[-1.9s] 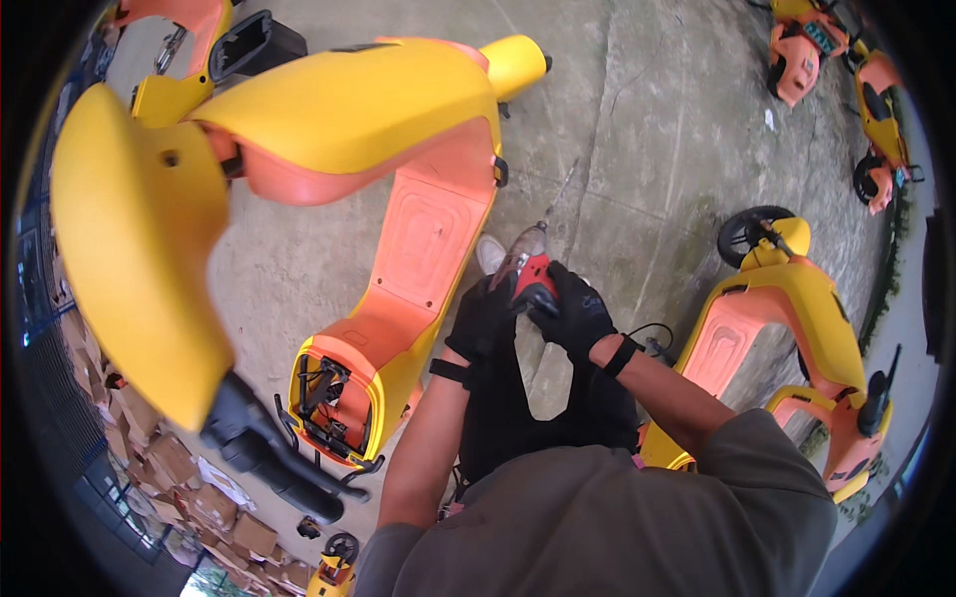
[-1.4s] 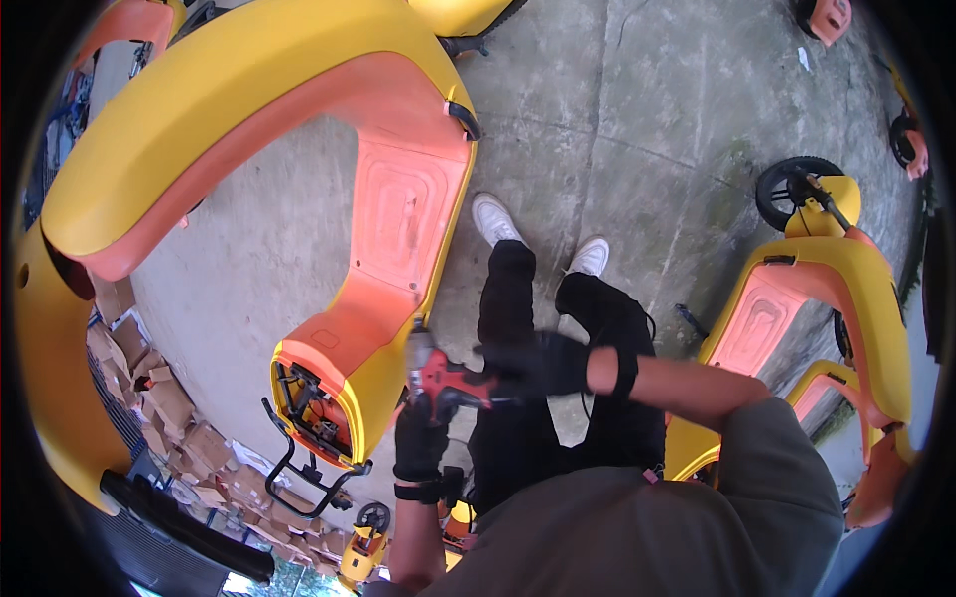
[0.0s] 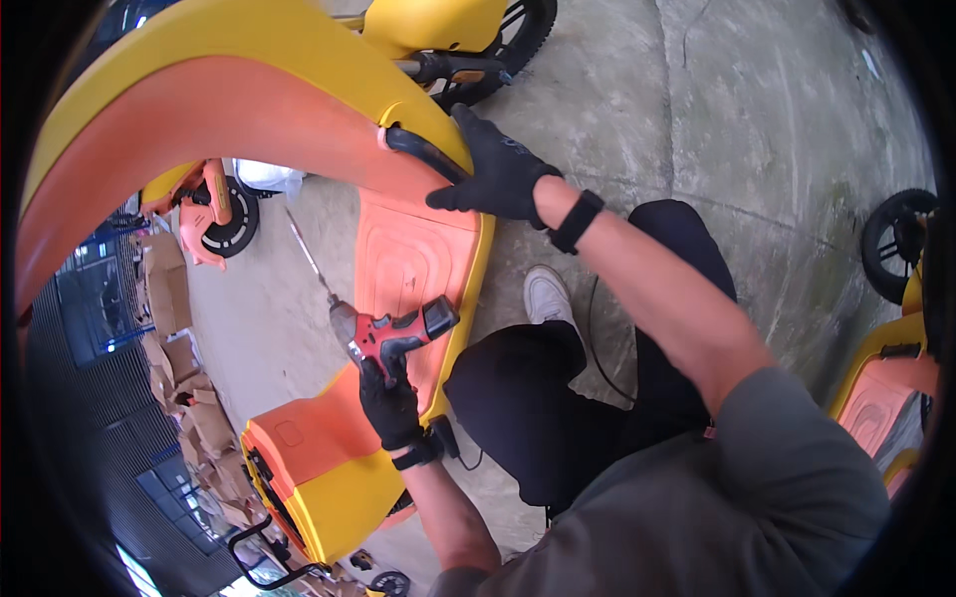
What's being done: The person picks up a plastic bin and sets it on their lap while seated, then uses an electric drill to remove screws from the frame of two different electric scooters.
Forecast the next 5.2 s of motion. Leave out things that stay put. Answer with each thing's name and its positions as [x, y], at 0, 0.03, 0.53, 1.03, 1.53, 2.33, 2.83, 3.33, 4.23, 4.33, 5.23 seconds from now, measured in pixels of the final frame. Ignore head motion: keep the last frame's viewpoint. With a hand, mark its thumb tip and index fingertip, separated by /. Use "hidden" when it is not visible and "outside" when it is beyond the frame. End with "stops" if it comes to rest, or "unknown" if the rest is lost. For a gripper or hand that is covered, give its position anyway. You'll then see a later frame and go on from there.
red and grey cordless drill: [373, 334] [370, 340] [360, 383] [549, 155] [549, 98] [510, 99] [520, 97] [540, 104] [520, 81] [507, 89] [620, 212]
left hand: [395, 360]/[385, 351] [392, 365]/[385, 358] [382, 411]/[363, 404] [377, 244]/[362, 228] [428, 213]/[426, 223] [444, 215]/[446, 220] [445, 217]/[443, 217] [444, 204]/[446, 215] [445, 207]/[452, 216] [438, 210]/[448, 220] [625, 240]/[607, 172]
right hand: [437, 194]/[462, 118] [442, 195]/[469, 115] [471, 425]/[455, 373] [553, 226]/[522, 214] [538, 110]/[518, 126] [511, 112]/[486, 130] [516, 115]/[489, 129] [518, 135]/[494, 141] [510, 115]/[482, 124] [502, 144]/[473, 135] [649, 325]/[612, 295]

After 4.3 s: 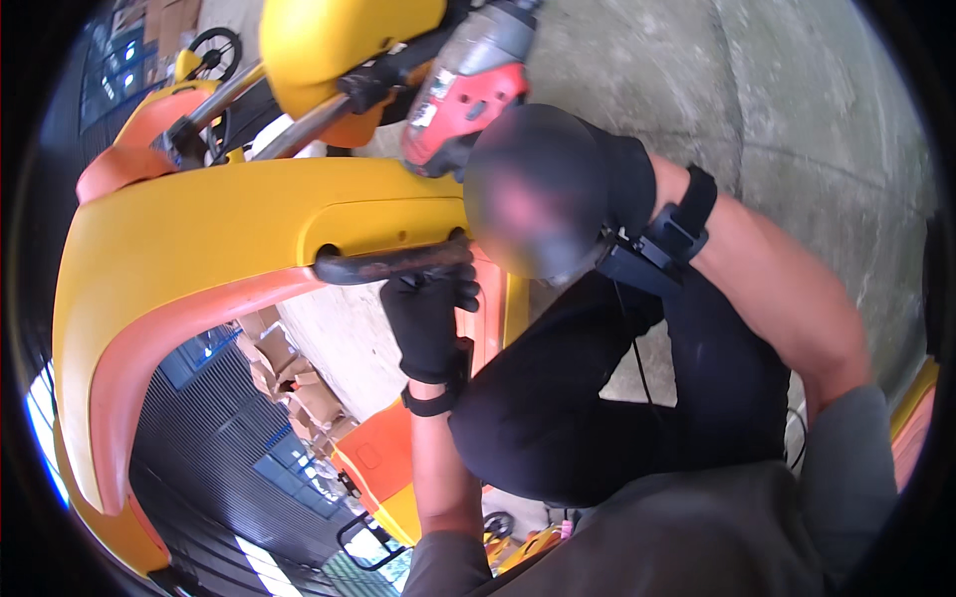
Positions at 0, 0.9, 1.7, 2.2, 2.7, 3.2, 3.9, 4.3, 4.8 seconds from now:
red and grey cordless drill: [469, 97] [627, 385] hidden [877, 381] [872, 376] [864, 358] [886, 313] [832, 286] [787, 263]
left hand: [445, 253]/[461, 261] [600, 479]/[617, 309] [346, 318]/[364, 264] [302, 347]/[325, 268] [309, 323]/[341, 282] [340, 335]/[375, 312] [343, 290]/[289, 170] [332, 250]/[321, 151] [321, 272]/[317, 154]
right hand: [481, 194]/[445, 178] [639, 513]/[627, 430] unknown

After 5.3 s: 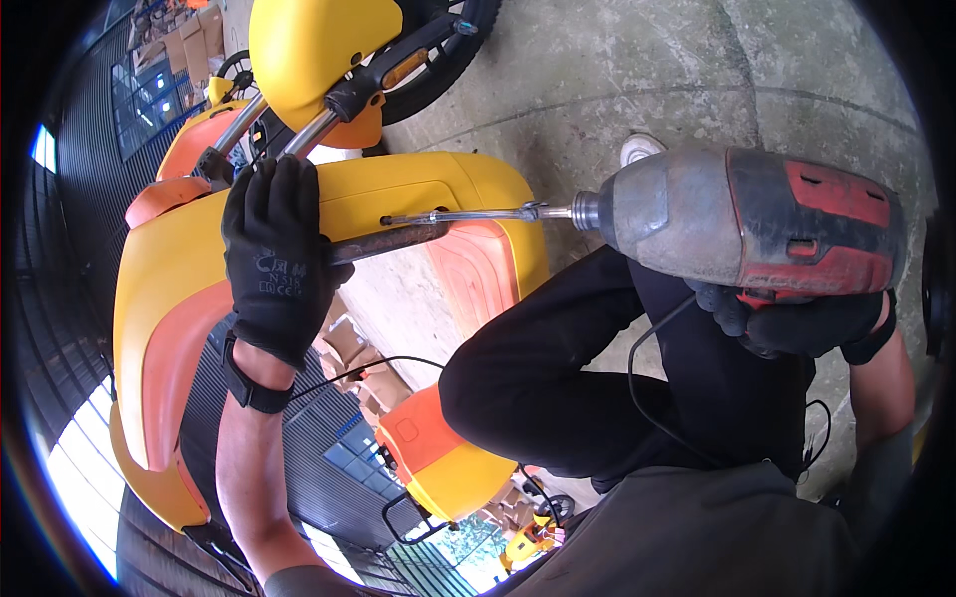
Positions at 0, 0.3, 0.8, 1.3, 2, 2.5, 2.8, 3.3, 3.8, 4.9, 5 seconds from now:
red and grey cordless drill: [757, 224] [748, 226] [749, 272] [737, 272] [739, 284] [731, 280] [739, 239] [751, 210] hidden [875, 275] [874, 289]
right hand: [779, 261]/[713, 266] [787, 239]/[717, 231] [798, 234]/[732, 223] [790, 235]/[712, 229] [799, 232]/[716, 243] [770, 283]/[685, 247] [777, 293]/[699, 231] [784, 315]/[720, 226] [907, 191]/[885, 146] [856, 339]/[862, 320] [854, 351]/[861, 330]

